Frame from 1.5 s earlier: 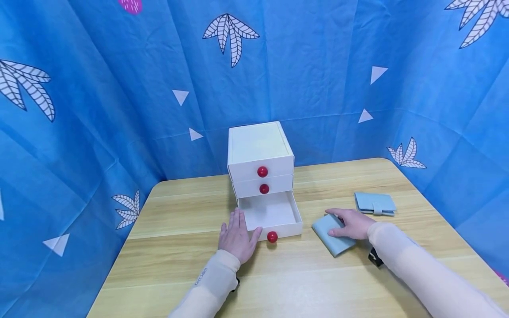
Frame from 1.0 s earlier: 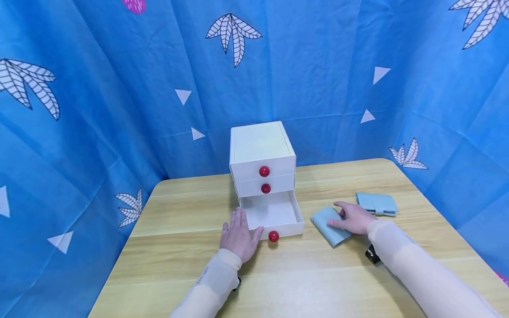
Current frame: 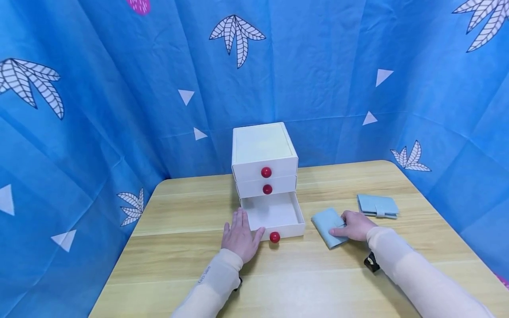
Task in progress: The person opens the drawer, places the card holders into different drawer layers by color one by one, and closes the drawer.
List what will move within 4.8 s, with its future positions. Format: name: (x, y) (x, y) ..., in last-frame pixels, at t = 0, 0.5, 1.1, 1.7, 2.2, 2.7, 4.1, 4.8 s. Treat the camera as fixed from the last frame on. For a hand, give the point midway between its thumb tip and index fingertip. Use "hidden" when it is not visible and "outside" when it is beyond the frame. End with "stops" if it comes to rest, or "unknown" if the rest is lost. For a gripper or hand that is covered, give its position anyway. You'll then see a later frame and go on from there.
light blue card holder: (332, 228) (331, 228) (330, 230) (329, 229) (325, 217) (312, 204) (276, 209) (267, 213)
right hand: (334, 229) (336, 226) (328, 224) (326, 223) (324, 210) (312, 198) (273, 201) (265, 210)

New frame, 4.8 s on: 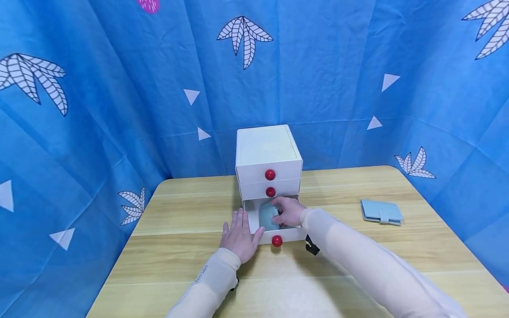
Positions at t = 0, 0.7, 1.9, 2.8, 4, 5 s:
light blue card holder: (270, 216) (259, 220) stops
right hand: (268, 213) (260, 220) (267, 222) (342, 214) (384, 208) (378, 212)

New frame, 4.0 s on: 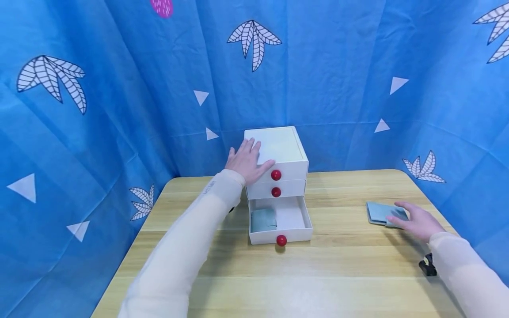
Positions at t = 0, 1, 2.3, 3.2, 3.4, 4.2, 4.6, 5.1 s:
light blue card holder with snap strap: (387, 215) (385, 214) (360, 214) (357, 215) (356, 218) (355, 220) (355, 224) (358, 226)
right hand: (389, 210) (383, 214) (358, 215) (355, 219) (353, 222) (347, 211) (350, 209) (354, 219)

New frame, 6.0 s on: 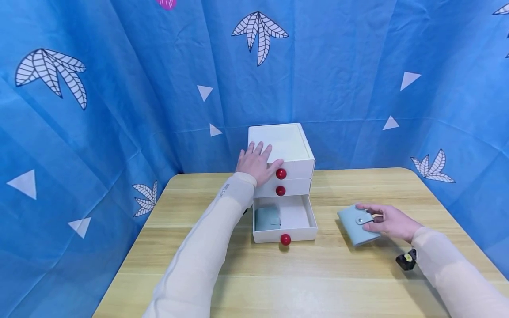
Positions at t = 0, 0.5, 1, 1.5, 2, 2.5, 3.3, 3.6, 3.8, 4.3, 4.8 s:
light blue card holder with snap strap: (359, 224) (344, 212) (325, 206) (312, 208) (306, 209) (297, 213) (293, 216) stops
right hand: (358, 217) (343, 205) (325, 200) (311, 200) (303, 201) (293, 207) (288, 214) (290, 215) (291, 217) (295, 219) (296, 218)

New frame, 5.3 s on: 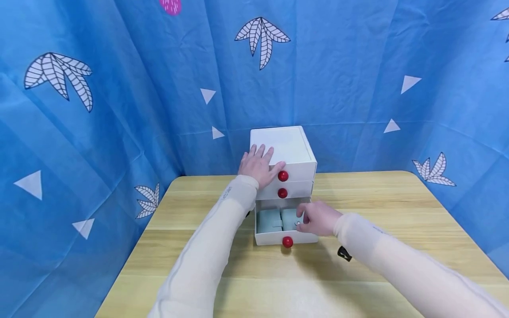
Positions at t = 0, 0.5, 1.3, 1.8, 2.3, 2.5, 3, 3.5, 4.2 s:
light blue card holder with snap strap: (293, 220) (307, 217) stops
white drawer with red knob: (286, 224) (286, 224) (287, 224) (286, 225) (287, 224) (287, 225) (286, 224) (285, 218) (284, 211)
right hand: (294, 225) (296, 250) (285, 253) (285, 251) (283, 250) (281, 249) (281, 245) (281, 235) (279, 219)

